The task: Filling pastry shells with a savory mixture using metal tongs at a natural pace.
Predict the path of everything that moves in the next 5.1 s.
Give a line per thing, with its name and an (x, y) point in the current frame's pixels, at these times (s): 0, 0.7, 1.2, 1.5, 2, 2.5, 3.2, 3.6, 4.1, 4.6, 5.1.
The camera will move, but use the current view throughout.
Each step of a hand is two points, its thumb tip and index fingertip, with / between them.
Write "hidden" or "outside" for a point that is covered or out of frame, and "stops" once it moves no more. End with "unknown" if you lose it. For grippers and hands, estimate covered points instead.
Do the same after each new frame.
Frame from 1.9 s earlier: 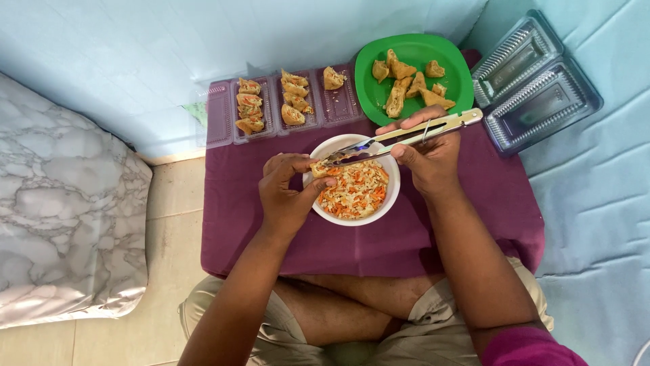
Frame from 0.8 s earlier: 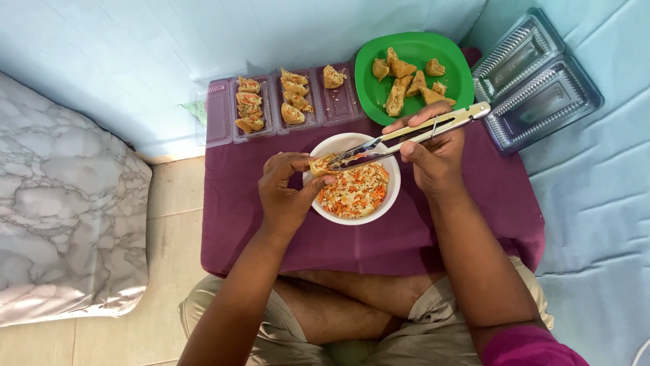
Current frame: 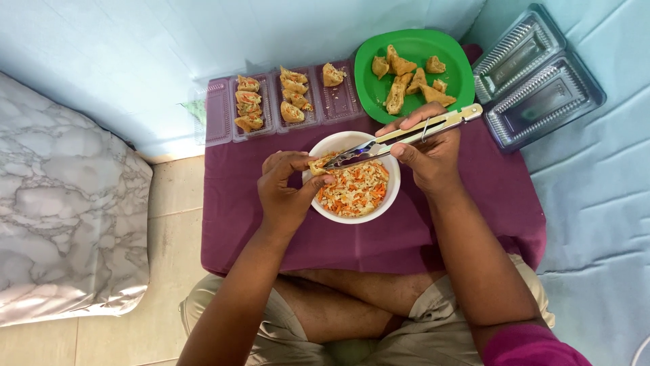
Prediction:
metal tongs: (403, 136) (432, 120) (415, 140) (405, 148) (406, 143) (423, 125) (406, 134) (405, 135) (414, 126) (409, 131) (395, 137)
right hand: (391, 142)/(409, 126) (444, 113)/(449, 99) (400, 145)/(412, 115) (387, 158)/(397, 128) (386, 152)/(397, 126) (426, 123)/(434, 108) (395, 141)/(416, 122) (394, 142)/(413, 120) (416, 127)/(429, 114) (410, 119)/(425, 117) (394, 124)/(408, 123)

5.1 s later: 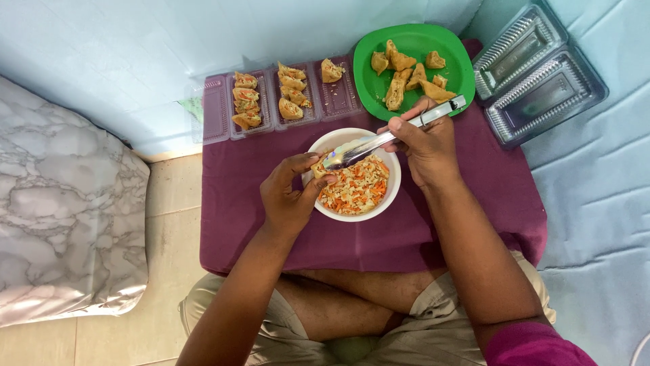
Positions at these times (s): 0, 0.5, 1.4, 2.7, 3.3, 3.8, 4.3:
metal tongs: (395, 132) (393, 131) (425, 120) (416, 124) (408, 129) (406, 126) (393, 131)
right hand: (395, 119)/(409, 118) (389, 120)/(403, 120) (431, 99)/(445, 93) (419, 108)/(435, 98) (409, 121)/(424, 101) (417, 110)/(424, 103) (396, 116)/(403, 113)

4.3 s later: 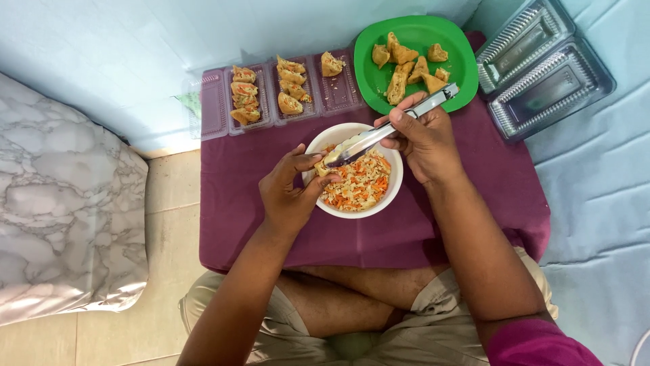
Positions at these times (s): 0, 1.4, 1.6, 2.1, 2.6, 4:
metal tongs: (392, 126) (415, 122) (416, 125) (429, 120) (414, 121) (388, 147)
left hand: (336, 177)/(316, 161) (331, 170)/(311, 155) (330, 169)/(309, 153) (325, 163)/(305, 148) (332, 173)/(311, 158) (334, 166)/(314, 152)
right hand: (396, 111)/(402, 108) (419, 112)/(430, 99) (417, 121)/(433, 104) (433, 110)/(449, 92) (388, 139)/(401, 116) (386, 164)/(381, 136)

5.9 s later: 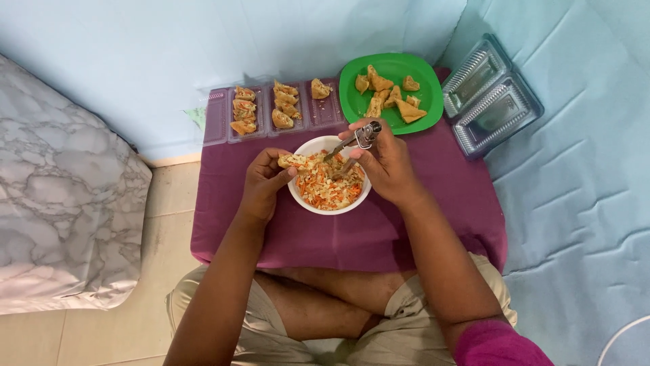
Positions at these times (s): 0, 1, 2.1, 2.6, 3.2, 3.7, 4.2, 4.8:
metal tongs: (352, 146) (372, 146) (370, 144) (379, 138) (368, 147) (391, 131) (377, 136) (394, 147)
fried pastry shell: (295, 162) (295, 163) (295, 163) (294, 162) (295, 163) (297, 162) (304, 167) (305, 169)
left hand: (297, 169)/(291, 157) (297, 170)/(291, 158) (299, 171)/(292, 158) (298, 170)/(292, 159) (297, 170)/(291, 158) (304, 172)/(289, 159) (311, 176)/(296, 162) (312, 179)/(292, 164)
right hand: (354, 147)/(352, 127) (359, 158)/(359, 132) (352, 164)/(358, 143) (363, 154)/(372, 129) (353, 164)/(358, 141) (377, 137)/(392, 122) (371, 137)/(383, 126) (365, 145)/(400, 137)

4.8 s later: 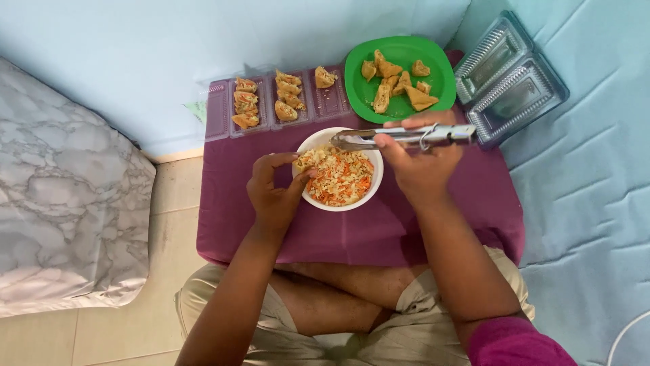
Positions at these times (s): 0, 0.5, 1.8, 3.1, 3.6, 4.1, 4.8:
metal tongs: (402, 137) (379, 167) (378, 128) (371, 127) (370, 125) (373, 124) (386, 115)
fried pastry shell: (308, 163) (312, 154) (302, 148) (307, 153) (306, 154) (303, 152) (301, 149)
left hand: (315, 172)/(293, 158) (319, 165)/(298, 152) (287, 141)/(302, 127) (298, 168)/(308, 138) (296, 154)/(310, 136) (293, 153)/(311, 137) (292, 155)/(302, 123)
right hand: (370, 136)/(409, 126) (351, 162)/(375, 162) (386, 116)/(394, 113) (378, 114)/(383, 110) (377, 112)/(382, 108) (384, 110)/(386, 108) (405, 98)/(406, 103)

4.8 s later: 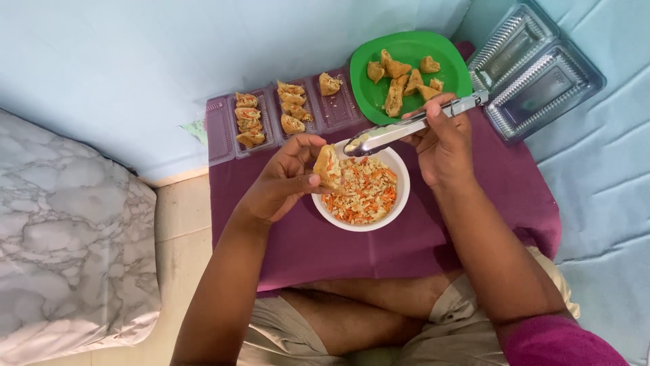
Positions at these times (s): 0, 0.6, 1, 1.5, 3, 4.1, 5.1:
metal tongs: (415, 124) (416, 136) (392, 144) (405, 132) (392, 123) (418, 123) (422, 123)
fried pastry shell: (328, 169) (313, 157) (312, 158) (314, 157) (315, 158) (329, 170) (331, 169)
left hand: (320, 176)/(325, 141) (307, 164)/(310, 132) (308, 166)/(306, 137) (311, 168)/(306, 140) (314, 169)/(310, 142) (333, 187)/(321, 162) (330, 185)/(320, 157)
right hand: (438, 105)/(436, 109) (409, 119)/(425, 115) (369, 152)/(389, 119) (393, 132)/(409, 92) (380, 141)/(389, 104) (422, 118)/(441, 104) (437, 115)/(440, 101)

